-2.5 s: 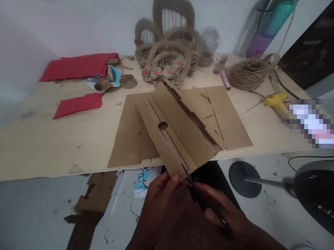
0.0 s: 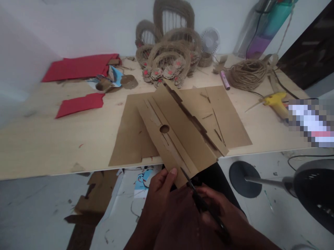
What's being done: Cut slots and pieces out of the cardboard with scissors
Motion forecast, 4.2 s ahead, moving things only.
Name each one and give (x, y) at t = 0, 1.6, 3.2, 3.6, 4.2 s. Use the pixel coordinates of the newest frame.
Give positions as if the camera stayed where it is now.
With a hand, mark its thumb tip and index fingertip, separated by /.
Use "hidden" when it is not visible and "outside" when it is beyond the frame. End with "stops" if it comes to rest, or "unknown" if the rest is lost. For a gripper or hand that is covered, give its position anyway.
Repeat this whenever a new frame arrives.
folded cardboard piece with round hole: (179, 133) (183, 138) (192, 144) stops
black scissors: (200, 199) (207, 201) (214, 208) (213, 208) (211, 208)
left hand: (179, 169)/(181, 171) (187, 176)/(193, 178) (195, 181)/(200, 182) (195, 180)/(200, 182) (194, 181)/(200, 185)
right hand: (200, 216)/(195, 190) (204, 212)/(190, 194) (206, 212)/(194, 195) unknown

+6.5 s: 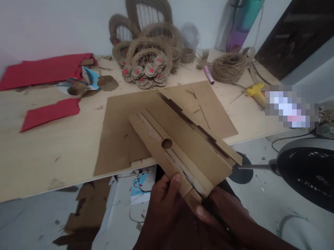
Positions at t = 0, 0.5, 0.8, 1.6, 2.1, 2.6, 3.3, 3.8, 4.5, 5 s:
folded cardboard piece with round hole: (185, 147) (182, 144) (183, 145) (184, 145) (185, 145) (185, 144) (179, 143) (173, 129) (186, 146) (187, 145)
black scissors: (209, 206) (205, 204) (207, 200) (205, 203) (206, 204) (209, 207) (215, 204) (215, 200) (225, 216) (237, 231)
left hand: (183, 174)/(187, 176) (180, 170)/(183, 174) (181, 171)/(185, 175) (179, 172)/(184, 179) (182, 170)/(188, 173) (178, 169)/(184, 172) (178, 168)/(177, 160) (182, 173)/(181, 165) (179, 171)/(180, 164) (181, 169)/(179, 159)
right hand: (200, 208)/(195, 197) (199, 210)/(194, 211) (200, 207)/(194, 201) (198, 211)/(190, 203) (198, 211)/(198, 216) (204, 210)/(194, 198) (210, 213)/(203, 216) (209, 208)/(205, 219) (224, 229)/(220, 239) (233, 230)/outside

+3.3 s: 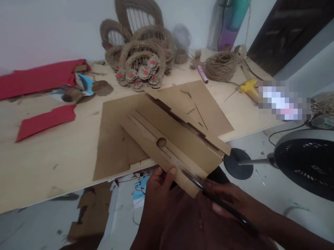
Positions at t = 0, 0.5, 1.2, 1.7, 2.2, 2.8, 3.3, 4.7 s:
folded cardboard piece with round hole: (176, 142) (169, 129) (183, 144) (184, 144) (187, 147) (196, 151) (197, 152) (193, 153)
black scissors: (214, 199) (213, 194) (224, 210) (237, 224) (227, 213) stops
left hand: (176, 166)/(175, 159) (180, 171)/(179, 163) (177, 170)/(178, 163) (178, 167)/(176, 158) (184, 172)/(182, 161) (194, 178)/(195, 174) (196, 182)/(197, 175) (195, 183)/(195, 184)
right hand: (208, 208)/(203, 211) (207, 202)/(205, 214) (224, 222)/(221, 233) (232, 223)/(234, 249) (228, 225)/(221, 236) (222, 222)/(213, 225) (219, 219)/(215, 227) (219, 215)/(209, 224)

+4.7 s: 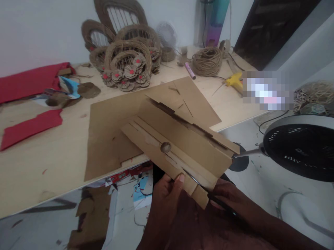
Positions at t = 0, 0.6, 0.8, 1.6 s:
right hand: (207, 200)/(200, 210) (205, 203)/(204, 214) (206, 202)/(205, 210) (207, 202)/(208, 204)

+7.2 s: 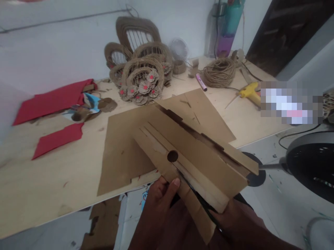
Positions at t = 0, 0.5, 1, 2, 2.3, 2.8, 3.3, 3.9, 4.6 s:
folded cardboard piece with round hole: (196, 161) (196, 162) (176, 151) (176, 145) (176, 146) (168, 136) (169, 135) (172, 136) (172, 137)
black scissors: hidden hidden (215, 226) (205, 203) (205, 205) (199, 204) (193, 200) stops
left hand: (181, 178)/(186, 175) (176, 174)/(180, 173) (166, 168)/(166, 170) (171, 179)/(173, 172) (169, 180)/(173, 174) (178, 184)/(179, 180) (177, 184)/(174, 181) (175, 186)/(173, 180) (164, 178)/(161, 183)

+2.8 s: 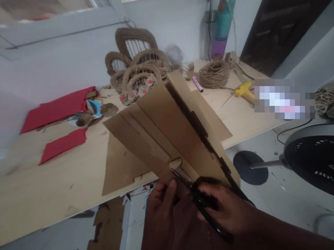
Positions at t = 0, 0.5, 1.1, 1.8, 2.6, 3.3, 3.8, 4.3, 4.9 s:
folded cardboard piece with round hole: (167, 135) (167, 134) (171, 135) (171, 136) (161, 135) (163, 136) (168, 146) (180, 162) (182, 165)
black scissors: (198, 198) (192, 195) (192, 195) (193, 195) (190, 191) (190, 192) (195, 194) (239, 172) (220, 187)
left hand: (177, 179)/(178, 176) (176, 178)/(174, 176) (175, 181)/(173, 177) (164, 175)/(161, 179) (164, 177)/(161, 179) (162, 176)/(163, 179) (160, 174)/(163, 171) (159, 172)/(160, 170) (154, 173)/(153, 170)
right hand: (201, 211)/(201, 210) (196, 212)/(194, 203) (193, 210)/(196, 207) (194, 211)/(196, 206) (193, 205)/(191, 194) (193, 204)/(192, 203) (194, 203)/(205, 211) (227, 183)/(222, 186) (216, 201)/(212, 197)

